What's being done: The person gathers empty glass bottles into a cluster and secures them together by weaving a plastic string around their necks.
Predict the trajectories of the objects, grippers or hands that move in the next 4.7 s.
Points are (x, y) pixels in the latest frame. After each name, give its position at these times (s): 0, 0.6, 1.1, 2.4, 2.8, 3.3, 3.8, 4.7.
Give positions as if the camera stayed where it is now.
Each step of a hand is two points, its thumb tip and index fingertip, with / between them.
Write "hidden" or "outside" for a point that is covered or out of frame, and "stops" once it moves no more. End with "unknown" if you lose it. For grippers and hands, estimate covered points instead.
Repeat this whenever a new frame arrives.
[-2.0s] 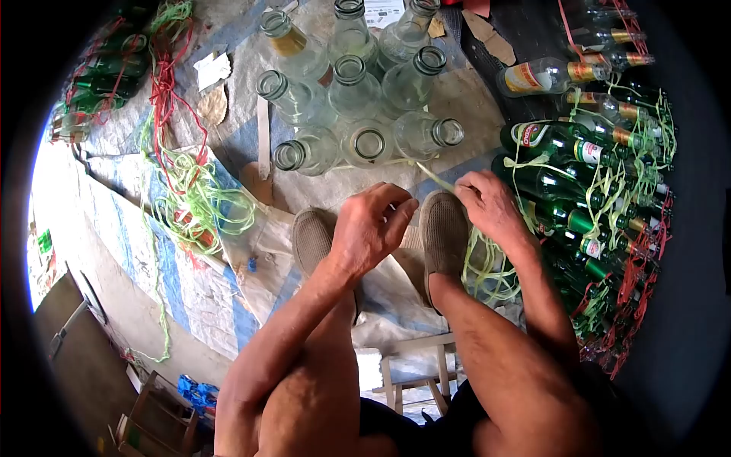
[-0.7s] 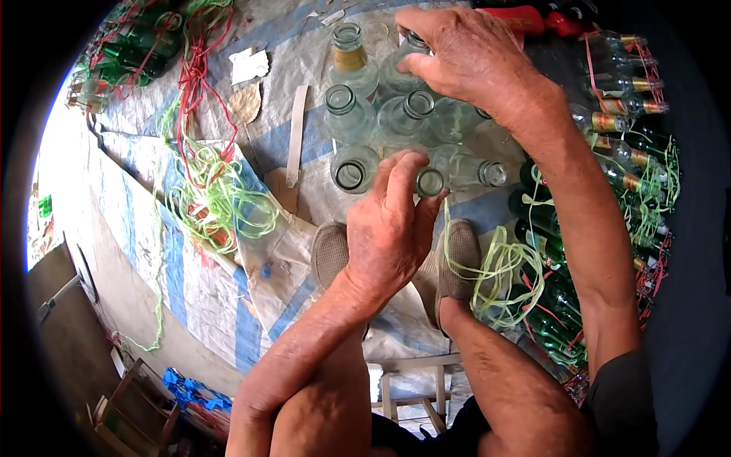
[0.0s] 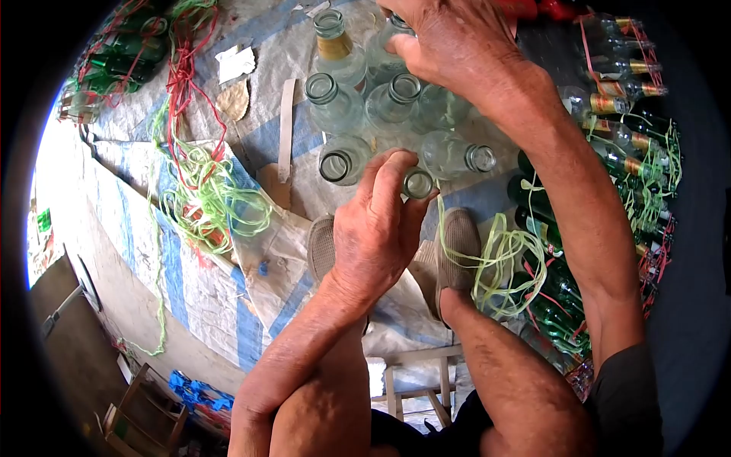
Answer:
clear glass bottle with yellow and red label: (583, 103) (583, 103) (583, 103) (583, 103) (583, 103) (569, 105) (574, 107) (567, 128)
clear glass bottle with gold neck band: (413, 176) (409, 178) (408, 178) (410, 180) (398, 181) (400, 179) (404, 181) (413, 180)
clear glass bottle: (393, 103) (393, 103) (393, 103) (387, 91) stops
clear glass bottle: (386, 51) (390, 47) (393, 50) (393, 27) stops
right hand: (410, 28)/(399, 13) (393, 14)/(410, 8) (396, 15)/(417, 7) (400, 83)/(400, 49) (479, 62)/(489, 27) (601, 105)/(610, 90) (609, 104)/(616, 108) unknown

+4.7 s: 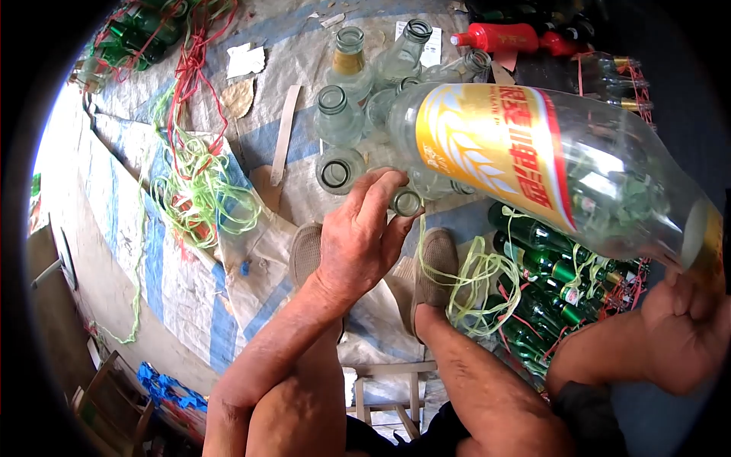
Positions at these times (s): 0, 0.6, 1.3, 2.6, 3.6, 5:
clear glass bottle with yellow and red label: (548, 160) (464, 150) (419, 141) (391, 144) (398, 147) (398, 147)
light green plastic string: (475, 281) (475, 281) (475, 281) (475, 281) (475, 281) (497, 275)
clear glass bottle with gold neck band: (402, 197) (402, 203) (405, 215) (400, 209) (395, 205) (393, 202)
left hand: (408, 212)/(402, 176) (408, 213)/(400, 179) (402, 230)/(403, 190) (409, 223)/(400, 187) (407, 220)/(402, 187) (392, 226)/(391, 184)
right hand: (727, 278)/(725, 255) (555, 140)/(569, 117) (435, 128)/(463, 114) (400, 155)/(413, 129) (443, 95)/(461, 37) (425, 230)/(420, 245)

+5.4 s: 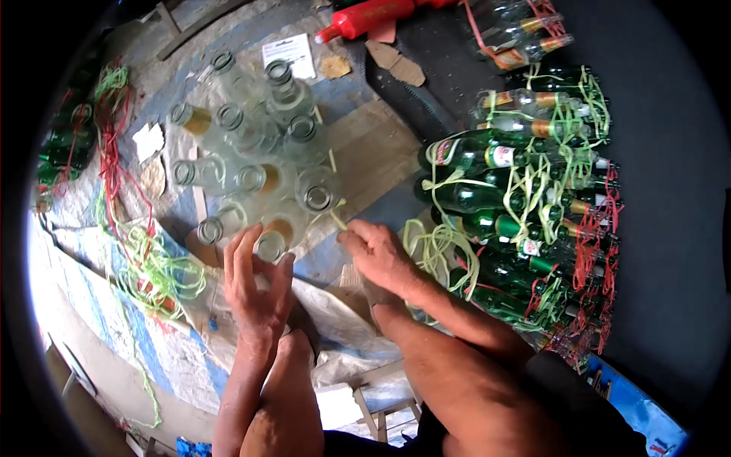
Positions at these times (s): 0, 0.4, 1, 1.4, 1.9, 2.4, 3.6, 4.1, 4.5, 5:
light green plastic string: (434, 249) (415, 295) (398, 291) (386, 293) (377, 307) (359, 305) (380, 295) (381, 311) (381, 312) (339, 216)
left hand: (286, 261)/(260, 226) (306, 270)/(298, 274) (327, 278)/(313, 228) (345, 268)/(299, 207) (340, 234)/(296, 180) (333, 213)/(310, 176) (328, 211)/(311, 178) (328, 215)/(307, 178) (328, 253)/(299, 201) (335, 277)/(356, 238)
right hand: (343, 237)/(351, 241) (358, 231)/(361, 237) (367, 224)/(380, 230) (357, 231)/(368, 234) (341, 226)/(352, 227) (315, 213)/(325, 219) (348, 193)/(353, 196) (348, 215)/(344, 205) (353, 219)/(347, 209) (361, 249)/(363, 252)

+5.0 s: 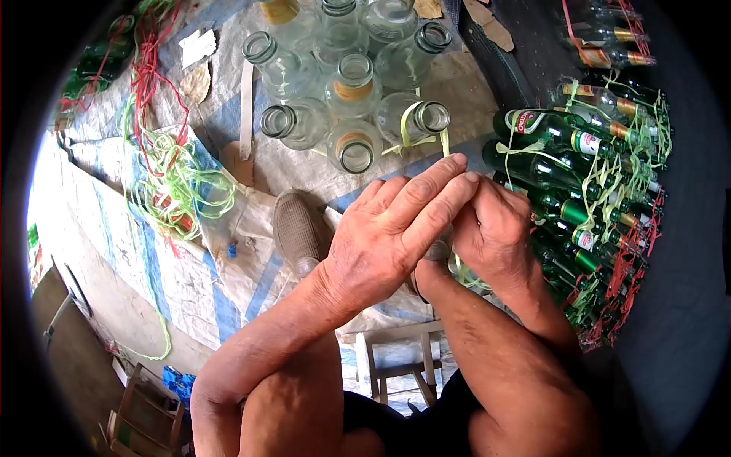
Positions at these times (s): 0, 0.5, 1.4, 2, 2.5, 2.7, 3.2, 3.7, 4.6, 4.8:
light green plastic string: (445, 144) (457, 220) (467, 208) (443, 157) (325, 47) (266, 48) (241, 77) (254, 83) (410, 146) (408, 148)
left hand: (416, 214)/(461, 173) (416, 207)/(440, 188) (354, 229)/(365, 216) (305, 221)/(330, 217) (277, 209)/(303, 215) (267, 202)/(294, 199) (256, 181)/(277, 181) (260, 158)/(282, 156) (263, 148)/(291, 145) (269, 149)/(293, 146)
right hand: (454, 189)/(458, 192) (464, 237)/(470, 242) (601, 206)/(591, 207) (573, 124)/(564, 128) outside outside outside outside (439, 9)/(439, 23) (440, 28)/(441, 40)

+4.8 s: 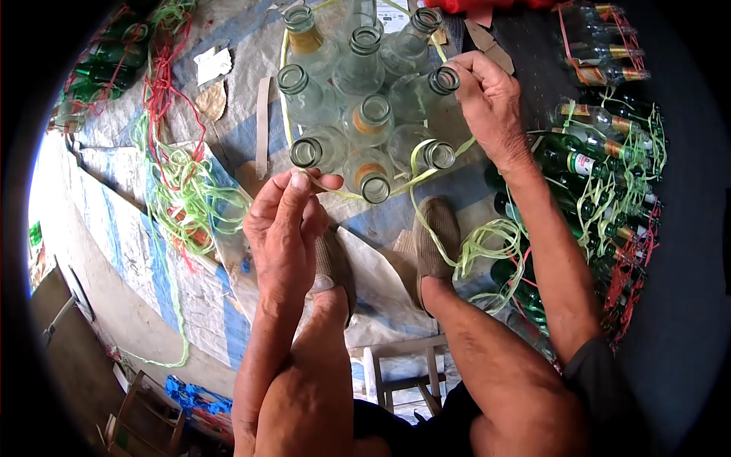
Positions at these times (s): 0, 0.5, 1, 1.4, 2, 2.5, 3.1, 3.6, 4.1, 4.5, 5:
light green plastic string: (420, 178) (421, 176) (419, 176) (408, 180) (406, 181) (401, 183) (402, 184) (401, 185) (399, 186) (401, 185) (444, 132)
left hand: (296, 176)/(317, 174) (408, 248)/(401, 189) (428, 222)/(406, 152) (428, 179)/(406, 131) (412, 170)/(409, 138) (418, 171)/(410, 139) (416, 176)/(407, 138) (416, 174)/(408, 137) (416, 176)/(409, 138) (416, 181)/(406, 138) (414, 184)/(408, 138)
right hand: (449, 66)/(449, 76) (452, 90)/(454, 95) (459, 114)/(457, 120) (455, 135)/(455, 140) (450, 160)/(451, 152) (448, 164)/(446, 151) (443, 176)/(446, 172) (445, 197)/(442, 186) (441, 211)/(442, 205) (428, 227)/(432, 228) (414, 219)/(414, 212)

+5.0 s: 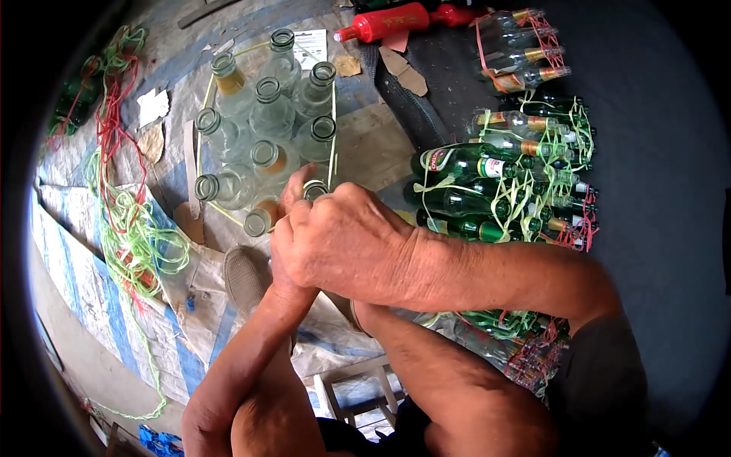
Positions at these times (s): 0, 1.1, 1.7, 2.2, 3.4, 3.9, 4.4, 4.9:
light green plastic string: (332, 160) (298, 215) (297, 216) (304, 213) (325, 206) (340, 286) (329, 285) (322, 289)
left hand: (322, 210)/(313, 169) (317, 206)/(314, 185) (322, 204)/(308, 175) (314, 204)/(313, 178) (333, 220)/(347, 224) (323, 215)/(337, 221) (322, 216)/(334, 220) (308, 223)/(315, 219)
right hand: (314, 241)/(313, 234) (295, 178)/(307, 166) (319, 172)/(339, 169) (334, 206)/(343, 206) (337, 291)/(345, 294) (409, 320)/(406, 314) (424, 375)/(373, 323) (382, 231)/(355, 223)

